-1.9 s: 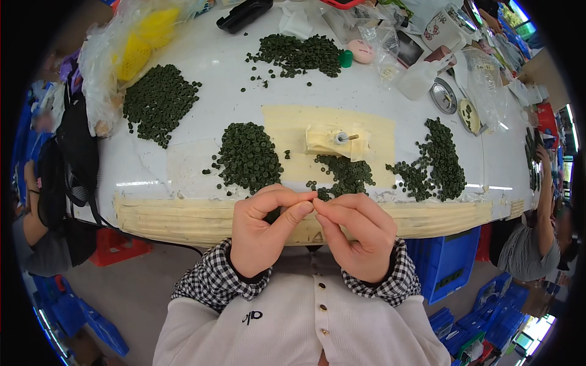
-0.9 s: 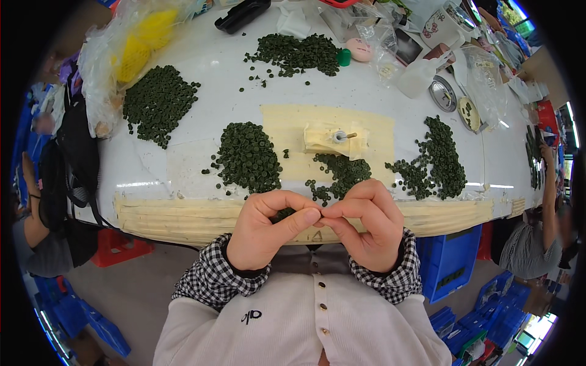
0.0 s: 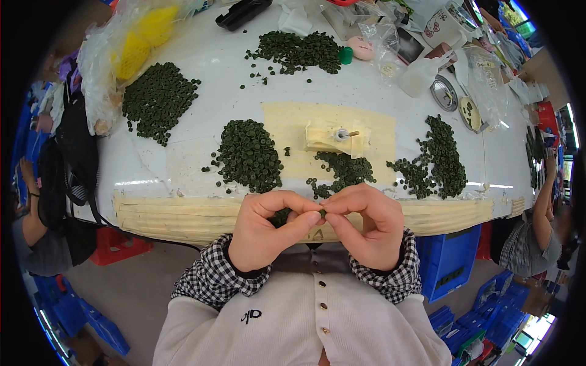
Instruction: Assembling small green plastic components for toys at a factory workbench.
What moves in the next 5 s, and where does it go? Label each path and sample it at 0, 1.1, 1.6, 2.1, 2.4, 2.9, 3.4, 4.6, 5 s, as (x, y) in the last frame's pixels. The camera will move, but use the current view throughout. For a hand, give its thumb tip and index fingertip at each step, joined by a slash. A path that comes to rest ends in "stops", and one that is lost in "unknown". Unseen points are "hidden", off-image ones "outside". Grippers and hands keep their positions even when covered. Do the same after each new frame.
handful of dark green plastic caps: (279, 218) (278, 216) (279, 212) (239, 203) (244, 213) (254, 221) hidden (274, 209) (273, 208)
left hand: (313, 217)/(318, 212) (307, 215)/(315, 210) (301, 209)/(308, 213) (234, 176)/(249, 173) (245, 183)/(261, 168) (256, 187)/(274, 197) (282, 197)/(301, 191) (304, 212)/(307, 195) (306, 207)/(307, 190)
right hand: (332, 216)/(333, 206) (326, 213)/(324, 203) (325, 212)/(321, 202) (334, 191)/(337, 185) (320, 189)/(324, 185) (338, 203)/(328, 180) (337, 199)/(332, 186) (327, 207)/(328, 199) (325, 204)/(326, 193)

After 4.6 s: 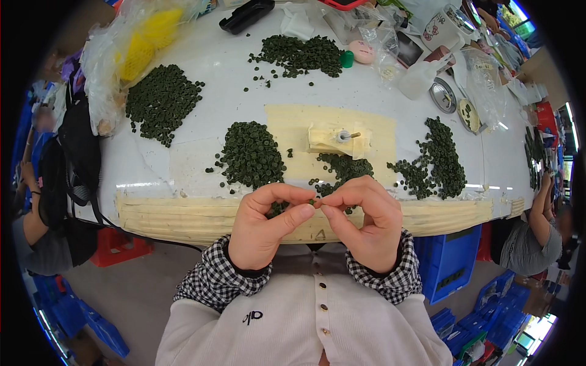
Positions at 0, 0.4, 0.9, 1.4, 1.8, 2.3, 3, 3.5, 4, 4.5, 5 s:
handful of dark green plastic caps: (277, 209) (276, 208) (275, 209) (282, 211) (291, 216) (293, 217) (275, 218) (280, 216) stops
small round green plastic part: (311, 202) (315, 200) (317, 199) (320, 211) (324, 222) (325, 223) (322, 219) (322, 219) (322, 218) (322, 214) (320, 213)
left hand: (307, 212)/(310, 195) (309, 207)/(310, 190) (309, 207)/(310, 195) (314, 217)/(317, 200) (315, 224)/(320, 216) (315, 225)/(322, 217) (315, 225)/(317, 213) (316, 223)/(317, 214) (313, 222)/(320, 215) (312, 217)/(316, 213) (312, 218)/(314, 214)
right hand: (329, 207)/(331, 199) (327, 204)/(328, 193) (328, 202)/(328, 191) (331, 214)/(328, 204) (331, 221)/(328, 210) (332, 226)/(334, 215) (328, 221)/(333, 211) (329, 222)/(333, 212) (332, 222)/(333, 210) (329, 216)/(330, 205) (329, 216)/(329, 208)

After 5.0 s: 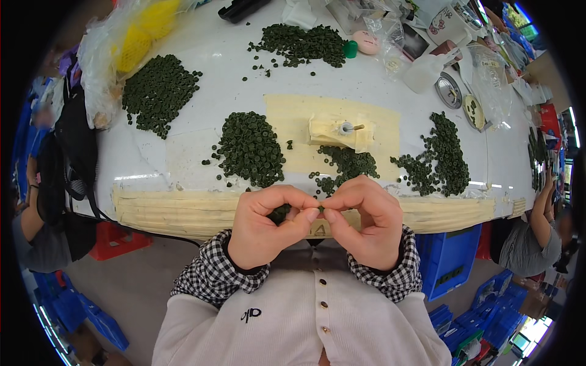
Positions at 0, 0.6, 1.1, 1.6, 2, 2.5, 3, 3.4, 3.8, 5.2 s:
handful of dark green plastic caps: (279, 214) (256, 205) (238, 197) (236, 207) (274, 220) (275, 214) (277, 208) (278, 203) (276, 205) (287, 207)
small round green plastic part: (320, 209) (275, 176) (251, 166) hidden hidden hidden hidden hidden hidden hidden
small round green plastic part: hidden hidden hidden hidden hidden hidden hidden (307, 200) (309, 200) (323, 212)
left hand: (312, 213)/(314, 209) (263, 181)/(273, 180) (234, 164)/(249, 166) (237, 167)/(251, 154) (275, 186)/(298, 196) (292, 197)/(301, 201) (296, 194)/(311, 188) (296, 203)/(306, 194) (296, 202)/(309, 193) (309, 201)/(315, 209)
right hand: (330, 212)/(330, 203) (347, 194)/(349, 183) (327, 187)/(332, 185) (335, 189)/(337, 185) (340, 191)/(333, 179) (340, 195)/(335, 183) (339, 199)/(333, 184) (337, 205)/(336, 196) (330, 208)/(330, 200) (328, 215)/(331, 204)

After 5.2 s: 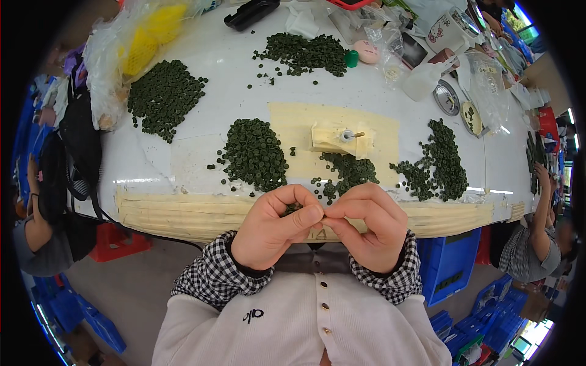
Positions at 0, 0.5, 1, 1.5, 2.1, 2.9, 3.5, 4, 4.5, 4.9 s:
handful of dark green plastic caps: (290, 210) (283, 214) (282, 215) (280, 218) (246, 200) (239, 203) (262, 206) (282, 208) stops
small round green plastic part: hidden hidden hidden hidden hidden hidden (311, 199) (319, 204) (321, 206) (322, 211)
left hand: (311, 205)/(317, 213) (311, 213)/(319, 214) (312, 215)/(319, 216) (312, 217)/(315, 211) (244, 173)/(261, 178) (233, 170)/(256, 165) (299, 196)/(318, 186) (306, 206)/(316, 198) (308, 206)/(318, 202) (309, 208)/(318, 203)
right hand: (329, 219)/(333, 208) (327, 218)/(334, 207) (328, 220)/(334, 211) (330, 217)/(332, 208) (339, 197)/(343, 191) (334, 191)/(339, 185) (332, 205)/(337, 199) (328, 205)/(334, 200) (327, 205)/(334, 199) (328, 216)/(330, 207)

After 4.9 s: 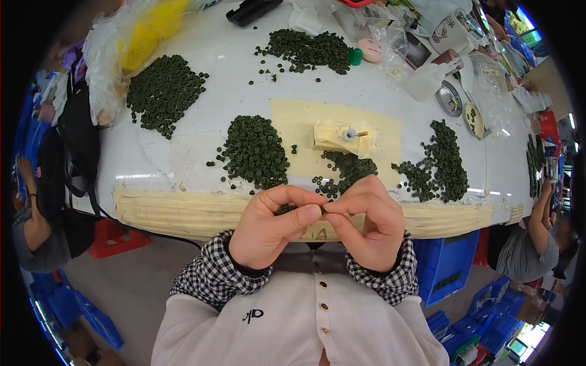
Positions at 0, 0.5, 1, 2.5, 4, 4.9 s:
handful of dark green plastic caps: (286, 210) (283, 215) (283, 217) (262, 213) (264, 216) (270, 216)
pile of small green plastic rings: (350, 169) (350, 169) (350, 169) (345, 164) (358, 169) (336, 181)
left hand: (310, 208)/(319, 203) (314, 215)/(320, 213) (316, 218)/(320, 212) (266, 183)/(285, 171) (272, 189)/(290, 180) (279, 189)/(300, 180)
right hand: (329, 216)/(332, 207) (330, 216)/(335, 206) (332, 215)/(334, 207) (335, 197)/(337, 170) (319, 210)/(329, 173) (334, 203)/(339, 177)

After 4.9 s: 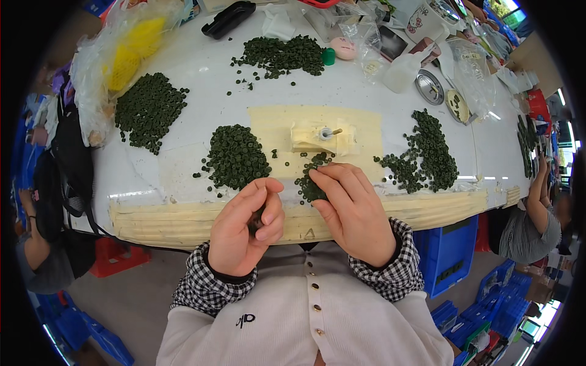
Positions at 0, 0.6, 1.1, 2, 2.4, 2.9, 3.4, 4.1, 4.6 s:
handful of dark green plastic caps: (255, 221) (254, 218) (262, 224) hidden hidden hidden hidden hidden (271, 222)
small round green plastic part: hidden hidden hidden hidden (301, 201) (302, 207) (302, 212) (307, 222) (309, 220)
left hand: (262, 193)/(282, 183) (251, 185)/(271, 193) (264, 191)/(291, 188) (276, 199)/(295, 188) (281, 203)/(294, 197) (290, 204)/(306, 195) (289, 204)/(306, 211) (296, 211)/(309, 220) (297, 217)/(307, 222)
right hand: (319, 203)/(320, 176) (340, 185)/(343, 175) (338, 189)/(341, 182) (342, 187)/(344, 181) (338, 200)/(339, 191) (321, 208)/(322, 202) (316, 211)/(317, 201) (316, 224)/(314, 212) (318, 224)/(316, 212)

